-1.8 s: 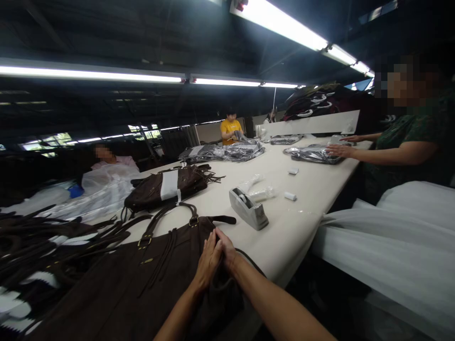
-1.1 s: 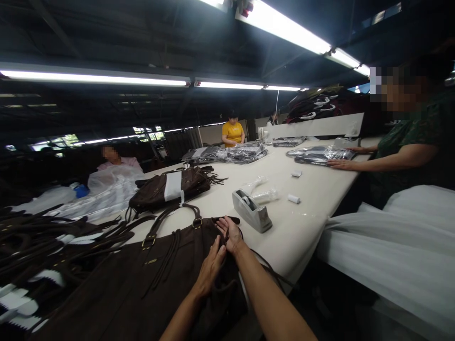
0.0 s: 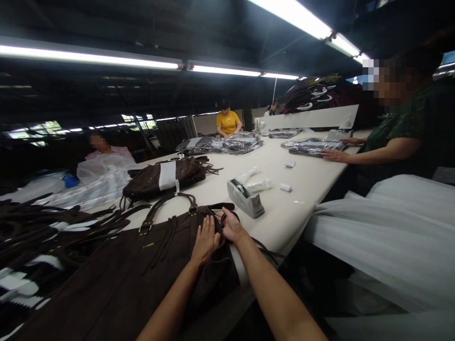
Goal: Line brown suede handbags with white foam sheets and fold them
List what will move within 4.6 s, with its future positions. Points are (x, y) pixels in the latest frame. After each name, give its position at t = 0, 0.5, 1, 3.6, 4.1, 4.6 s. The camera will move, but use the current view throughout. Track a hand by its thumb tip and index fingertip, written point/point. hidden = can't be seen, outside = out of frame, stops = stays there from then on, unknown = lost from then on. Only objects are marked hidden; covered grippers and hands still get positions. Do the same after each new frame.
brown suede handbag: (146, 273) (140, 282) (141, 283) (152, 277) (154, 280) (152, 285)
left hand: (217, 234)/(214, 218) (226, 231)/(215, 218) (229, 238)/(216, 223) (234, 251)/(222, 225) (232, 249)/(224, 227) (234, 270)/(229, 244)
right hand: (222, 209)/(214, 211) (223, 256)/(220, 253) (228, 268)/(223, 266) unknown

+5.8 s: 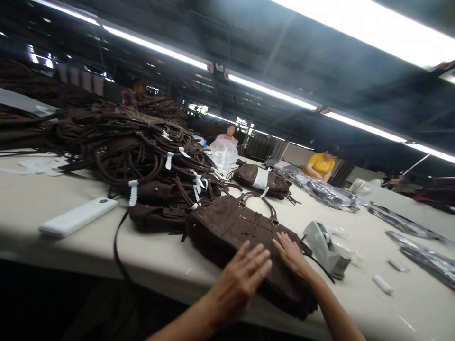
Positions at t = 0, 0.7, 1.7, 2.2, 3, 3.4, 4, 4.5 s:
brown suede handbag: (245, 244) (253, 238) (265, 252) (255, 257) (256, 239) (259, 237) (259, 240) (261, 241)
left hand: (257, 283)/(273, 264) (210, 236)/(228, 236) (228, 269)/(242, 256) (230, 278)/(236, 261) (217, 221)/(215, 217) (228, 214)/(235, 212) unknown
right hand: (275, 244)/(277, 237) (295, 289)/(271, 266) unknown

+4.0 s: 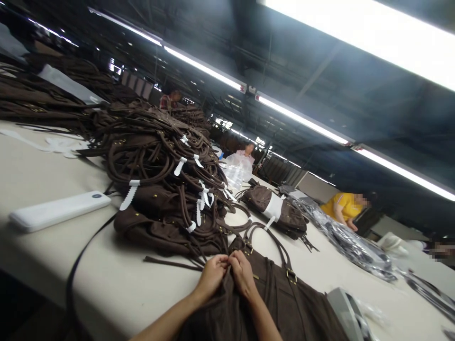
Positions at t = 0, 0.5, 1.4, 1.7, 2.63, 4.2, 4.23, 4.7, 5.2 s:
brown suede handbag: (264, 303) (267, 304) (267, 312) (266, 308) (266, 313) (265, 295) (266, 294) (266, 308) (267, 305)
right hand: (233, 256)/(230, 264) (242, 253)/(237, 264) (244, 254)/(238, 264) (244, 254)/(238, 264) (239, 261)/(232, 261) (244, 253)/(240, 256) (244, 253)/(240, 256) (234, 256)/(236, 242) (237, 250)/(234, 251)

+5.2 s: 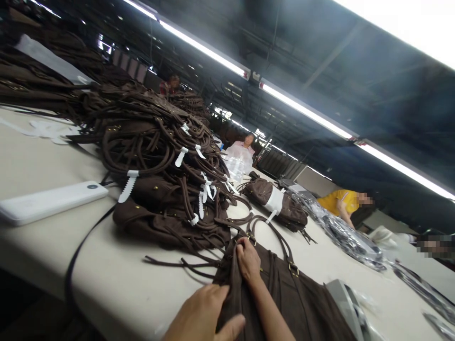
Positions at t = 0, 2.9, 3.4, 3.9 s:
brown suede handbag: (272, 298) (245, 292) (242, 315) (239, 298)
right hand: (241, 244)/(237, 245) outside outside outside

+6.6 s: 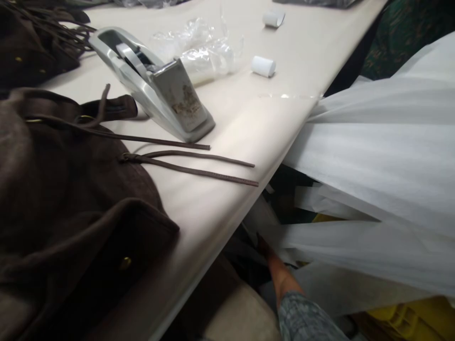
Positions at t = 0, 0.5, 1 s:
right hand: (259, 247)/(256, 237) (266, 234)/(266, 243) unknown

